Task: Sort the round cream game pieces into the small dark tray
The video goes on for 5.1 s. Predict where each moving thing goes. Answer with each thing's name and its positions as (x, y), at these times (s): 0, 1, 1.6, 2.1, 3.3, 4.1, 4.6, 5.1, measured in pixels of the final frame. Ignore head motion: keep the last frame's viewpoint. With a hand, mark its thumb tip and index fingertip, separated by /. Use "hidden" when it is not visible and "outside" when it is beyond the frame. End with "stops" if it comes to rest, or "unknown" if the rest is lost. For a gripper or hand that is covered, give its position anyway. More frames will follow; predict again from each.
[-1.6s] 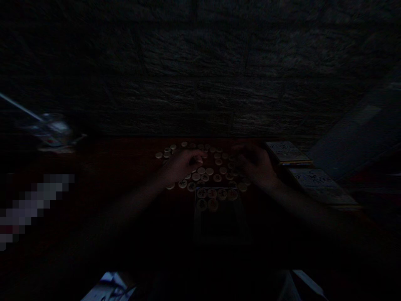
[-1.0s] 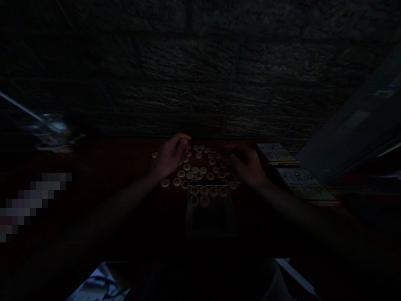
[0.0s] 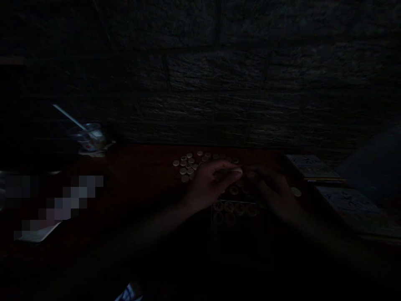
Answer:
round cream game piece: (239, 171) (238, 178) (238, 178) (239, 180) (241, 182) (240, 181) (239, 179) (242, 179)
left hand: (240, 175)/(240, 172) (240, 186)/(239, 176) (238, 183)/(238, 175) (237, 182)/(239, 178) (240, 190)/(242, 179) (239, 181)/(242, 176) (241, 183)/(241, 175) (244, 188)/(245, 180)
right hand: (248, 173)/(239, 172) (241, 182)/(240, 178) (241, 181)/(237, 175) (241, 180)/(237, 179) (237, 184)/(235, 183) (237, 186)/(236, 183) (236, 186)/(234, 179) (241, 180)/(238, 185)

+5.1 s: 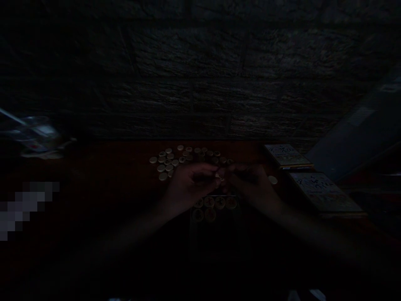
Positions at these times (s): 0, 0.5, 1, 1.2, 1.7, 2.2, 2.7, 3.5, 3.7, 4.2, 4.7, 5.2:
left hand: (223, 181)/(224, 173) (220, 176)/(222, 170) (223, 181)/(225, 167) (219, 175)/(219, 163) (218, 171)/(218, 165) (219, 172)/(218, 165) (220, 173)/(225, 169) (223, 176)/(223, 174) (222, 179)/(223, 176) (222, 181)/(224, 178) stops
right hand: (219, 173)/(217, 178) (218, 173)/(215, 177) (216, 179)/(216, 176) (218, 176)/(214, 171) (221, 170)/(216, 168) (220, 177)/(217, 166) (218, 184)/(215, 167) (220, 187)/(216, 169) (219, 187)/(215, 170) (219, 189)/(213, 172) stops

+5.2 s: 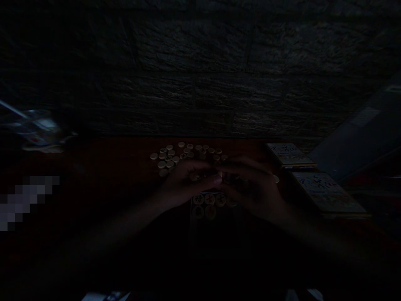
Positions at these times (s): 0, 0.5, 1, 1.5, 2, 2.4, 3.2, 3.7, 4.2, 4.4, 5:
left hand: (223, 178)/(224, 179) (222, 177)/(225, 177) (223, 179)/(223, 176) (224, 177)/(221, 174) (221, 180)/(222, 173) (220, 175)/(220, 170) (222, 177)/(220, 164) (220, 178)/(225, 167) (221, 179)/(227, 170) (219, 171)/(224, 167) (223, 184)/(229, 171)
right hand: (219, 187)/(215, 170) (221, 187)/(215, 170) (220, 187)/(215, 171) (223, 181)/(215, 169) (220, 175)/(214, 167) (223, 173)/(215, 167) (222, 171)/(216, 169) (219, 175)/(216, 169) (219, 175)/(218, 176) (220, 174)/(216, 174) (217, 180)/(220, 177)

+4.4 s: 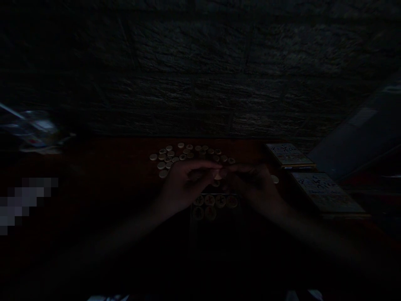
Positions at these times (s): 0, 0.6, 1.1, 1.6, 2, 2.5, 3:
round cream game piece: (218, 176) (221, 177) (219, 172) (220, 167) (218, 169) (222, 173) (222, 176)
left hand: (219, 172)/(224, 168) (224, 184)/(229, 172) (219, 179)/(223, 168) (218, 174)/(222, 162) (219, 178)/(220, 163) (221, 175)/(228, 166) (224, 183)/(230, 167)
right hand: (220, 174)/(216, 175) (217, 181)/(220, 178) (218, 175)/(214, 171) (223, 174)/(220, 167) (221, 175)/(219, 169) (220, 175)/(218, 176) (219, 175)/(220, 177)

